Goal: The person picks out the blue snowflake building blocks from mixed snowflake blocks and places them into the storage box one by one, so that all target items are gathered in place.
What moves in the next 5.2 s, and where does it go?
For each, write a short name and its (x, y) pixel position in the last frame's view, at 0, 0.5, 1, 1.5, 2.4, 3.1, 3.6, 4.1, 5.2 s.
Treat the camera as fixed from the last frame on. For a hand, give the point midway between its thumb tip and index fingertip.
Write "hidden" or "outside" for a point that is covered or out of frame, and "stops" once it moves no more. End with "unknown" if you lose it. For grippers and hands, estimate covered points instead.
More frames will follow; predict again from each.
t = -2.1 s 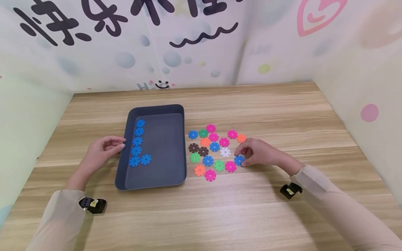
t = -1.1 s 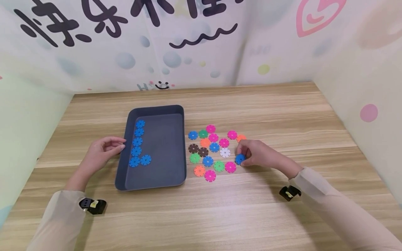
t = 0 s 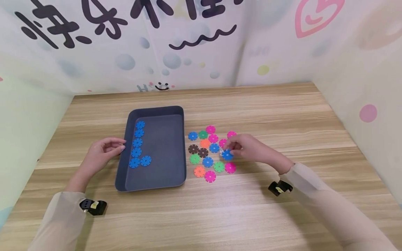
blue snowflake block: (227, 155) (198, 152) (171, 152) (153, 146) (149, 147) stops
right hand: (226, 152) (197, 151) (169, 149) (151, 143) (148, 142) (148, 144) (147, 145) (145, 144) (178, 140)

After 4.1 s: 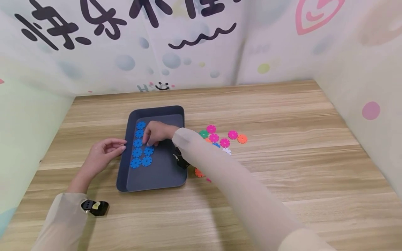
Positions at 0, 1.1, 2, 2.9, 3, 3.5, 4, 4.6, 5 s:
right hand: (146, 144) (178, 140) (208, 159) (206, 164) stops

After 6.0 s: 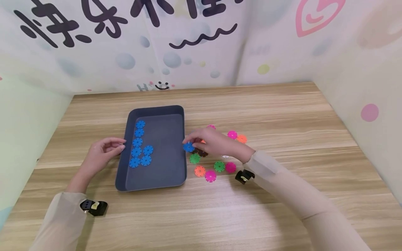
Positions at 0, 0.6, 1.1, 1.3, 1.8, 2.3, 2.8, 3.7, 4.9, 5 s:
blue snowflake block: (189, 147) (168, 136) (151, 133) (147, 133) (150, 136) (150, 138) stops
right hand: (187, 146) (166, 134) (149, 129) (146, 128) (150, 131) (151, 134) (150, 134) (145, 128) (193, 127) (198, 130)

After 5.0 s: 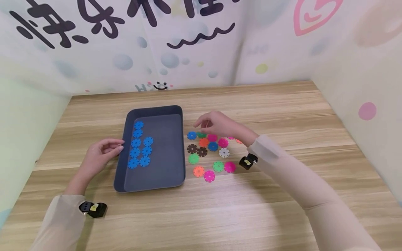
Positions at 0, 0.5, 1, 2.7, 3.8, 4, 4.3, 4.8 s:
blue snowflake block: (213, 146) (213, 146) (213, 146) (212, 146) (210, 147) (209, 147) (203, 144) (182, 137)
right hand: (197, 130) (212, 141) (211, 147) (211, 148) (209, 148) (208, 145) (202, 142) (181, 136)

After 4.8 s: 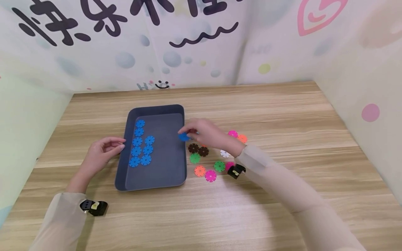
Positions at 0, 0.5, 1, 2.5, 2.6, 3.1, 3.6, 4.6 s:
blue snowflake block: (184, 137) (165, 128) (152, 122) (150, 131) stops
right hand: (183, 135) (162, 126) (149, 118) (150, 127) (149, 127) (149, 126) (145, 118) (184, 111)

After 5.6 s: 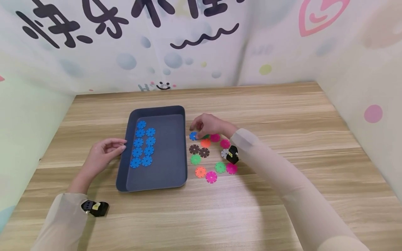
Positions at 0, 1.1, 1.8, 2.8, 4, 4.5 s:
blue snowflake block: (193, 136) (193, 136) (192, 135) (190, 129) (160, 119) (154, 119)
right hand: (193, 135) (194, 136) (193, 134) (188, 124) (161, 114) (156, 115)

